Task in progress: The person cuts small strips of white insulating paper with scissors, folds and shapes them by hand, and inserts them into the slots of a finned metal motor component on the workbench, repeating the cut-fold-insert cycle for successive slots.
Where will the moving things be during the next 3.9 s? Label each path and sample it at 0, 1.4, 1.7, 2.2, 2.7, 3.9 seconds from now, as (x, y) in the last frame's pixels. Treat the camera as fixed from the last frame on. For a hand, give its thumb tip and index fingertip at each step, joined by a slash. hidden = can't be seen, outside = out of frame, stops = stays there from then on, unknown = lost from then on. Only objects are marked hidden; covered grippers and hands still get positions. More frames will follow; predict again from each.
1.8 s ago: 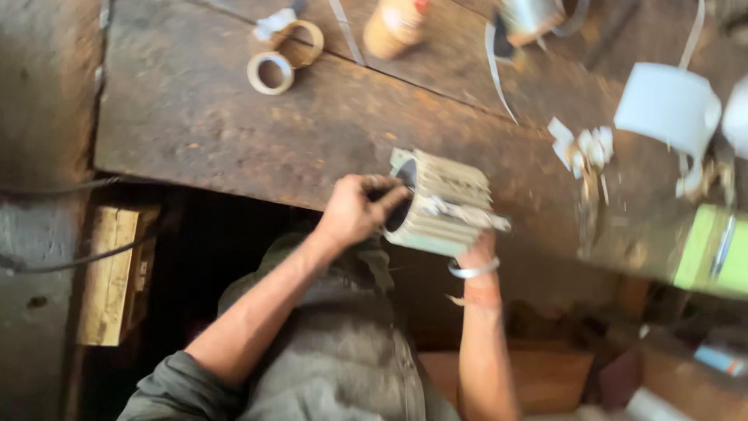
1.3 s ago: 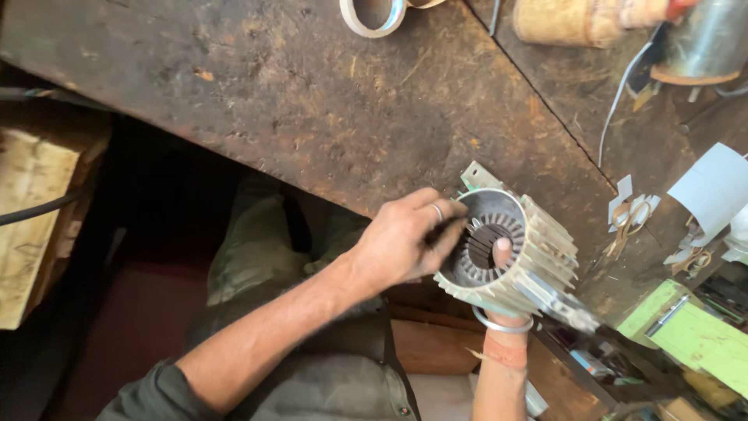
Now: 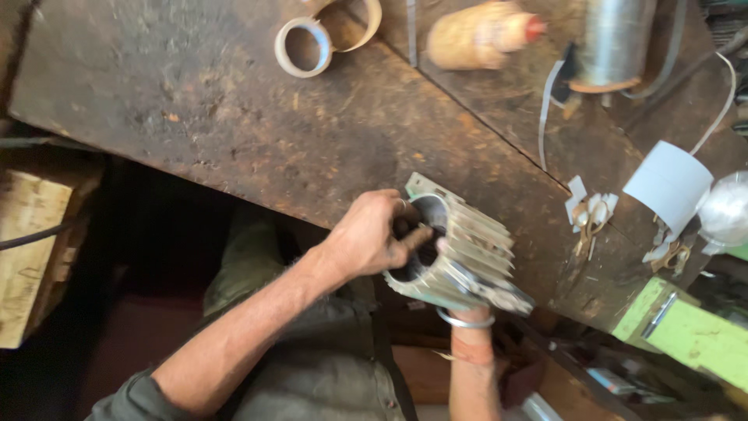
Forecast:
finned metal motor housing: (450, 248) (435, 215) stops
small white insulating paper strip: hidden (498, 209) (490, 226) (479, 212) (468, 273) (484, 294)
left hand: (423, 236)/(416, 224) (485, 291)/(479, 294) (471, 293)/(467, 291) (471, 285)/(470, 280) (478, 284)/(475, 263) (469, 304)/(472, 276)
right hand: (438, 250)/(446, 235) (467, 231)/(486, 207) (487, 240)/(503, 225) (482, 221)/(494, 215) (454, 272)/(448, 256) (493, 307)/(502, 307)

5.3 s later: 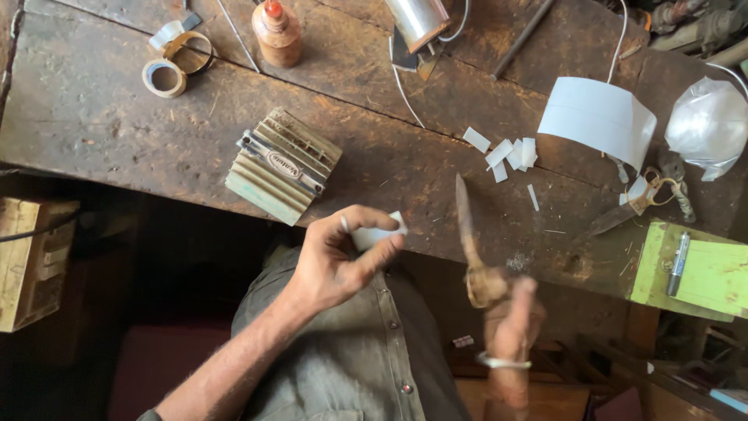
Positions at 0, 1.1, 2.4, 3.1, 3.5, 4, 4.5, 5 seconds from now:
small white insulating paper strip: (379, 233) (415, 209) (428, 219) (432, 220) (429, 218) (421, 215) (407, 218) (386, 235)
large brass-handled scissors: (473, 255) (428, 284) (425, 297) (426, 297) (424, 296) (419, 293) (416, 283) (428, 273)
left hand: (398, 243)/(394, 229) (435, 219)/(442, 197) (452, 231)/(454, 221) (457, 231)/(447, 239) (452, 231)/(444, 234) (440, 231)/(439, 219) (426, 236)/(423, 222) (396, 238)/(397, 209)
right hand: (530, 282)/(494, 277) (391, 329)/(403, 336) (381, 337)/(399, 348) (383, 330)/(403, 349) (381, 327)/(402, 348) (381, 323)/(395, 338) (382, 317)/(392, 330) (399, 301)/(398, 318)

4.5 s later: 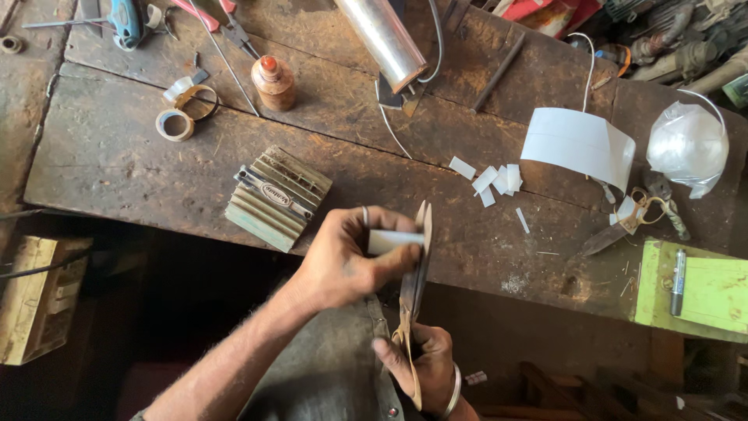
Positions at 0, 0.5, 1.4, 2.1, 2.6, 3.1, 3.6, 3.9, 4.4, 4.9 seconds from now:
small white insulating paper strip: (395, 241) (376, 259) (385, 238) (395, 243) (392, 240) (394, 241) (391, 302) (401, 291) (409, 308) hidden
large brass-handled scissors: (409, 306) (421, 296) (408, 312) (406, 317) (404, 315) (406, 313) (460, 268) (454, 249) stops
left hand: (413, 257)/(411, 245) (386, 262)/(386, 234) (401, 244)/(403, 233) (415, 249)/(416, 242) (410, 248)/(411, 239) (411, 249)/(412, 241) (379, 303)/(383, 291) (390, 290)/(388, 288) (390, 310)/(397, 313) (394, 335)/(393, 325)
right hand: (379, 343)/(390, 357) (395, 327)/(396, 345) (378, 359)/(393, 367) (373, 360)/(392, 373) (371, 352)/(389, 370) (372, 351)/(388, 367) (447, 294)/(469, 298) (457, 277)/(467, 261) (404, 312)/(398, 298) (408, 329)/(411, 320)

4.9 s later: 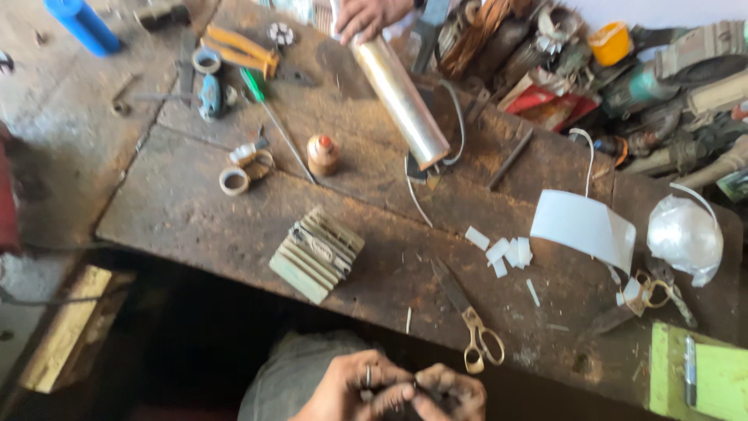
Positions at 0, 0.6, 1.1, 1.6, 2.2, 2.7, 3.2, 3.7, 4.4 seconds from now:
small white insulating paper strip: hidden hidden hidden hidden hidden (379, 384) (396, 383) (401, 378) (396, 300)
large brass-handled scissors: (470, 316) (470, 316) (470, 316) (470, 316) (470, 316) (470, 316) (470, 316) (470, 316) (435, 328)
left hand: (408, 397)/(407, 386) (377, 366)/(379, 372) (384, 356)/(376, 355) (368, 333)/(370, 346) (379, 368)/(375, 368) (382, 364)/(377, 369) (391, 367)/(390, 370) (404, 365)/(403, 366) (394, 328)/(396, 307)
right hand: (418, 394)/(422, 385) (406, 366)/(406, 359) (400, 351)/(399, 345) (401, 354)/(400, 348) (394, 370)/(395, 378) (391, 358)/(389, 363) (417, 364)/(409, 372) (416, 355)/(413, 364) (437, 346)/(441, 328)

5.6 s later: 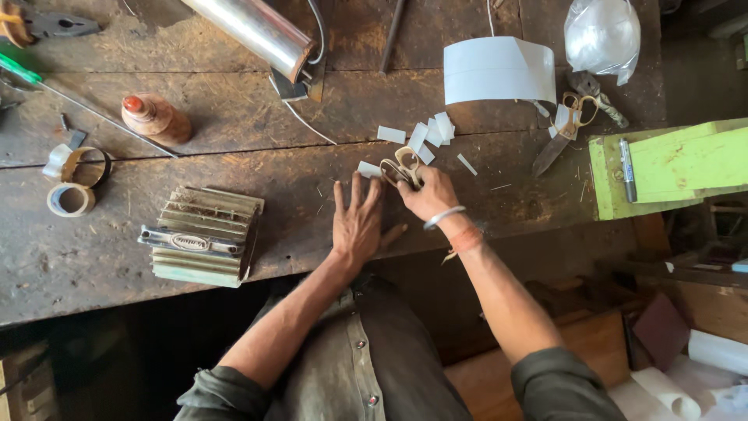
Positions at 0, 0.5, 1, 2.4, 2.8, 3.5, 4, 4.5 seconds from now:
small white insulating paper strip: (369, 171) (373, 176) (374, 174) hidden (388, 174) (387, 152) hidden hidden
large brass-handled scissors: (409, 175) (397, 192) (408, 164) (384, 165) (385, 157) (387, 159) (419, 174) (427, 185)
left hand: (409, 226)/(382, 177) (385, 226)/(384, 184) (415, 234)/(384, 175) (397, 236)/(383, 175) (395, 249)/(387, 181) (412, 215)/(393, 159) (407, 147)/(396, 145) (395, 208)/(394, 199)
right hand: (396, 176)/(407, 182) (398, 211)/(393, 186) (404, 165)/(406, 148) (386, 167)/(386, 156) (395, 171)/(396, 161) (395, 145)/(398, 128) (396, 132)/(398, 112) (389, 168)/(382, 153)

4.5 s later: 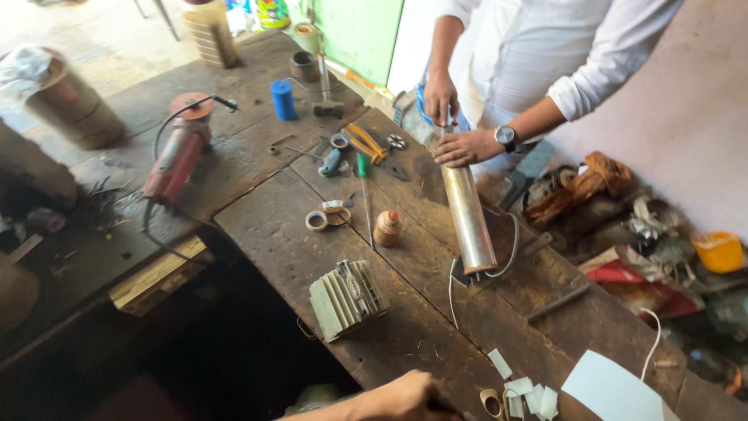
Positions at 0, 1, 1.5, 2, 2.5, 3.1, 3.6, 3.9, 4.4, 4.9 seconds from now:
small white insulating paper strip: hidden hidden hidden outside (440, 416) hidden hidden hidden outside (407, 400)
left hand: (454, 420)/(459, 414) outside outside (426, 406)/(425, 404) (424, 403)/(429, 396) (415, 403)/(398, 396) (404, 418)/(395, 413) (400, 415)/(394, 413) (410, 394)/(392, 401) (416, 387)/(414, 391)
right hand: (471, 392)/(475, 376) outside outside outside outside outside outside outside outside (427, 400)/(426, 397)

